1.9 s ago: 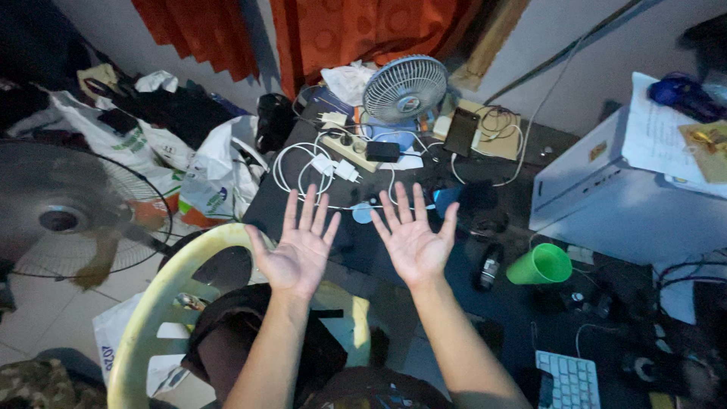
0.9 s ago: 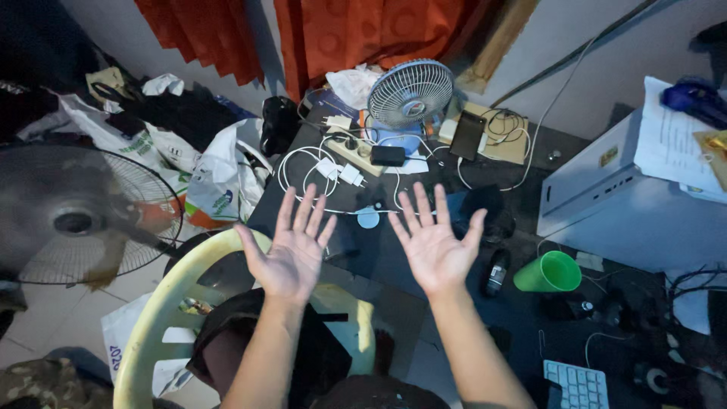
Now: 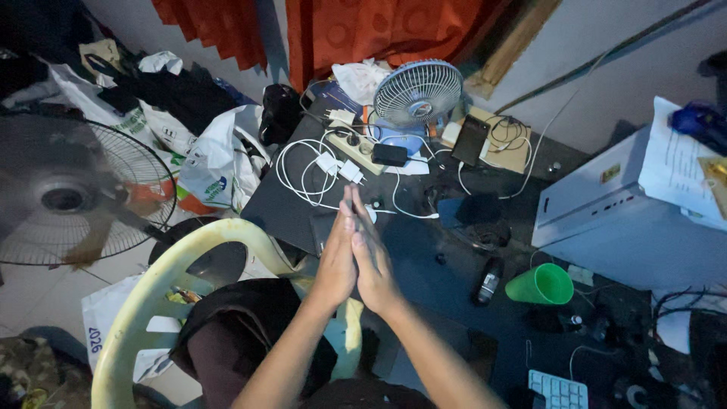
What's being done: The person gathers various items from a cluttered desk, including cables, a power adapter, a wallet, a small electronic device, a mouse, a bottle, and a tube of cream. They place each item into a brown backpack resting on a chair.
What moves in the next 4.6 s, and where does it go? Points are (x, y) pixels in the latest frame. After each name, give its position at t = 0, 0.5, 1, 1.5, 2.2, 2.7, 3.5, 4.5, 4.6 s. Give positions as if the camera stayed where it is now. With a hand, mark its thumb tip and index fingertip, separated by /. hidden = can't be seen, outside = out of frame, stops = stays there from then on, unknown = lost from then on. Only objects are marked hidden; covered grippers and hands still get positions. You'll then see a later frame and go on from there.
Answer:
white charger with attached cable: (351, 172) (351, 172) (355, 181) (378, 175) (406, 153) (354, 178) (303, 184) (337, 197) (333, 190)
left hand: (348, 221)/(350, 191) (335, 200)/(333, 188) (328, 184)/(328, 189) (377, 173)/(379, 174) (410, 198)/(400, 207) (361, 178)/(352, 184) (311, 191)/(307, 192) (353, 200)/(356, 203) (351, 194)/(355, 195)
right hand: (359, 232)/(344, 203) (359, 198)/(374, 169) (354, 190)/(358, 163) (375, 183)/(380, 166) (395, 164)/(413, 146) (355, 197)/(356, 161) (359, 172)/(352, 172) (389, 169)/(389, 169) (385, 165)/(385, 157)

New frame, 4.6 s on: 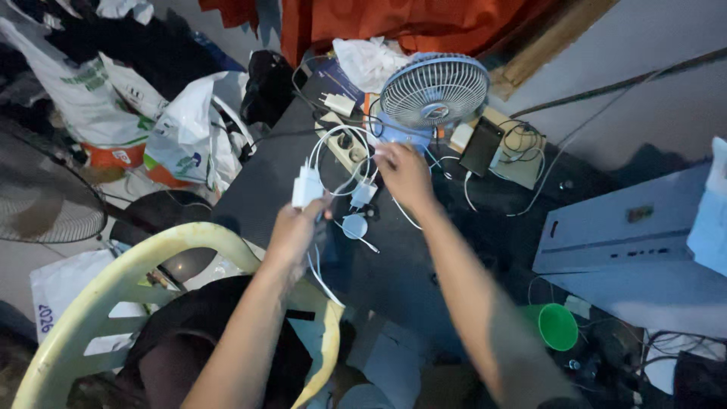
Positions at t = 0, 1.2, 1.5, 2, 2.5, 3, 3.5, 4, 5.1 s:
white charger with attached cable: (307, 189) (406, 192) (412, 191) (405, 193) (397, 188) (356, 151) (306, 193) (297, 189) (230, 160)
dark smartphone with blue edge: hidden (454, 206) (457, 193) (460, 187) (471, 193) (475, 212) hidden hidden hidden
left hand: (327, 200)/(331, 200) (424, 203)/(415, 204) (435, 199)/(426, 200) (429, 196)/(419, 196) (415, 190)/(406, 195) (371, 162)/(370, 160) (323, 200)/(326, 207) (314, 192)/(317, 200) (241, 169)/(249, 159)
right hand: (373, 163)/(375, 153) (445, 234)/(444, 190) (444, 220)/(450, 179) (441, 215)/(447, 177) (452, 224)/(461, 184) (384, 153)/(375, 161) (362, 143)/(357, 153) (328, 162)/(329, 177) (316, 201)/(298, 221)

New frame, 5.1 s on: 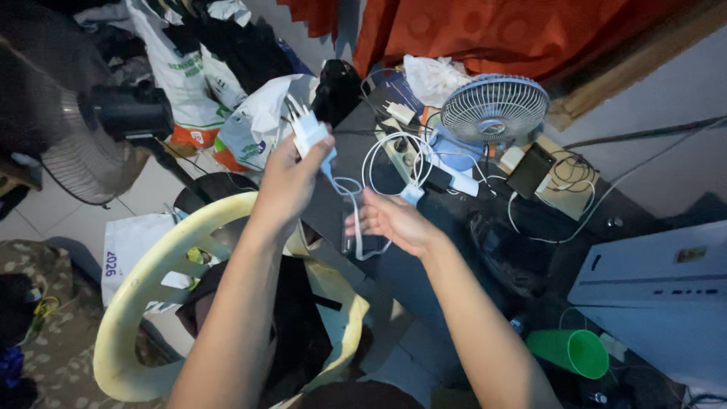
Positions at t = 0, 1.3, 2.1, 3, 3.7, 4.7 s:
white charger with attached cable: (310, 134) (245, 145) (299, 165) (324, 185) (200, 300) (214, 309)
brown backpack: (261, 324) (261, 324) (261, 324) (261, 324) (261, 324) (235, 302)
left hand: (327, 140)/(332, 134) (279, 148)/(276, 139) (323, 156)/(334, 156) (348, 180)/(353, 186) (216, 288)/(221, 289) (222, 310)/(222, 315)
right hand: (373, 187)/(350, 205) (444, 164)/(436, 171) (372, 219)/(368, 218) (351, 204)/(354, 196) (236, 277)/(237, 268) (250, 242)/(246, 234)

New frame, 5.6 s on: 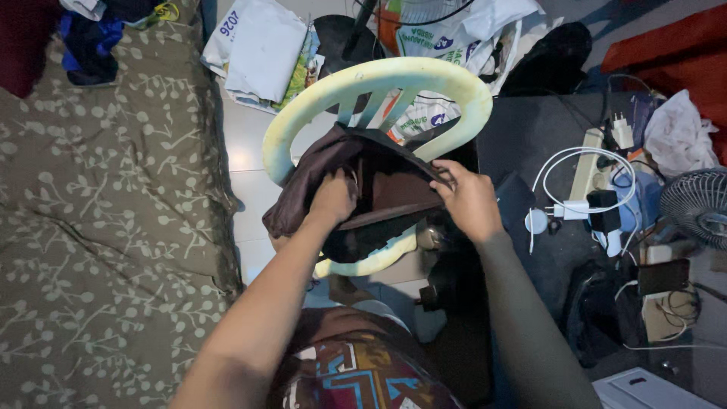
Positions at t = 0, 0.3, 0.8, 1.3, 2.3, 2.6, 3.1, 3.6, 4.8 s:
white power adapter: (573, 209) (573, 209) (573, 209) (573, 209) (562, 202) (573, 212) (574, 210) (572, 218) (569, 185)
coiled white cable: (586, 180) (586, 180) (586, 180) (586, 180) (587, 163) (585, 162) (581, 157) (581, 159) (581, 219)
brown backpack: (361, 191) (365, 190) (359, 176) (372, 175) stops
left hand: (354, 192)/(344, 174) (328, 161)/(331, 150) (329, 143)/(338, 117) (523, 203)/(527, 189) (604, 210)/(599, 193) (602, 204)/(582, 197) (596, 198)/(580, 197) (591, 197)/(574, 197) (541, 192)/(544, 182)
right hand: (432, 183)/(437, 163) (440, 175)/(445, 172) (419, 212)/(424, 169) (509, 220)/(521, 201) (561, 206)/(573, 204) (580, 213)/(600, 210) (592, 216)/(607, 214) (594, 225)/(609, 224) (592, 201)/(592, 182)

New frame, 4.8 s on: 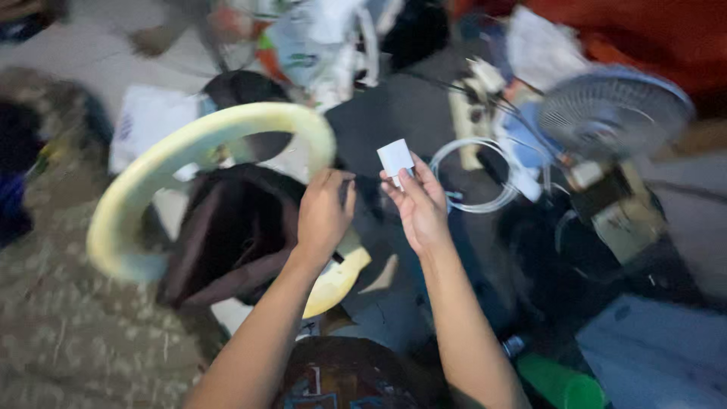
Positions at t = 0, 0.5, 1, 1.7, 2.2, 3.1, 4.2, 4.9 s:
white power adapter: (396, 160) (254, 216) (258, 223) hidden hidden hidden hidden hidden
coiled white cable: (475, 175) (475, 175) (475, 175) (475, 175) (471, 162) (501, 142) (398, 105) (414, 170)
brown backpack: (236, 236) (237, 242) (245, 226) (230, 238) (251, 234) stops
left hand: (351, 188)/(349, 177) (181, 234)/(179, 226) (180, 237)/(179, 229) (204, 219)/(202, 207) (410, 174)/(410, 167) (541, 136)/(518, 131) (411, 70)/(428, 89) (424, 155)/(436, 163)
right hand: (403, 172)/(400, 152) (225, 224)/(232, 210) (231, 231)/(232, 224) (246, 218)/(246, 207) (492, 178)/(524, 176) (538, 140)/(542, 127) (458, 186)/(478, 185) (438, 165)/(435, 156)

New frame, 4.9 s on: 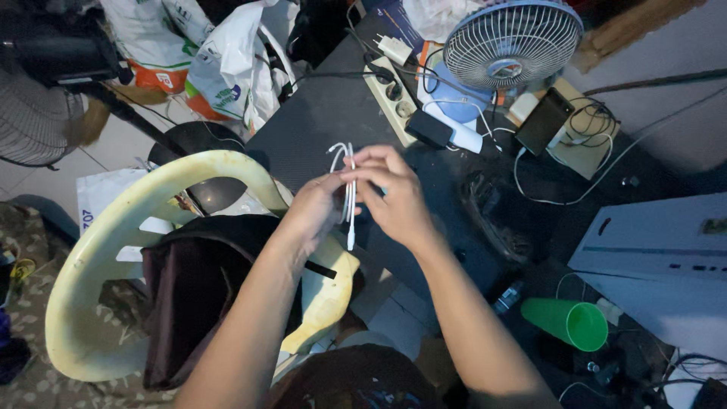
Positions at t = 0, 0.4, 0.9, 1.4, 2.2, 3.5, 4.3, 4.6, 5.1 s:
coiled white cable: (346, 185) (344, 203) (272, 185) (145, 276) hidden hidden hidden hidden hidden
brown backpack: (216, 298) (216, 298) (216, 298) (216, 298) (184, 270) (266, 222) hidden hidden hidden
off-white charger with black cable: (394, 49) (394, 49) (394, 49) (394, 49) (394, 49) (394, 49) (398, 19) (400, 8) outside
left hand: (345, 172)/(361, 175) (337, 177)/(350, 192) (239, 161)/(262, 176) (155, 255)/(164, 258) (215, 257)/(208, 249) (395, 106)/(390, 104) (421, 22)/(418, 14) (410, 36)/(415, 19) outside
right hand: (358, 181)/(351, 174) (362, 196)/(367, 166) (336, 163)/(327, 156) (206, 239)/(197, 223) (208, 240)/(192, 223) (400, 144)/(402, 132) (426, 32)/(429, 4) (425, 34)/(429, 3) (435, 22)/outside

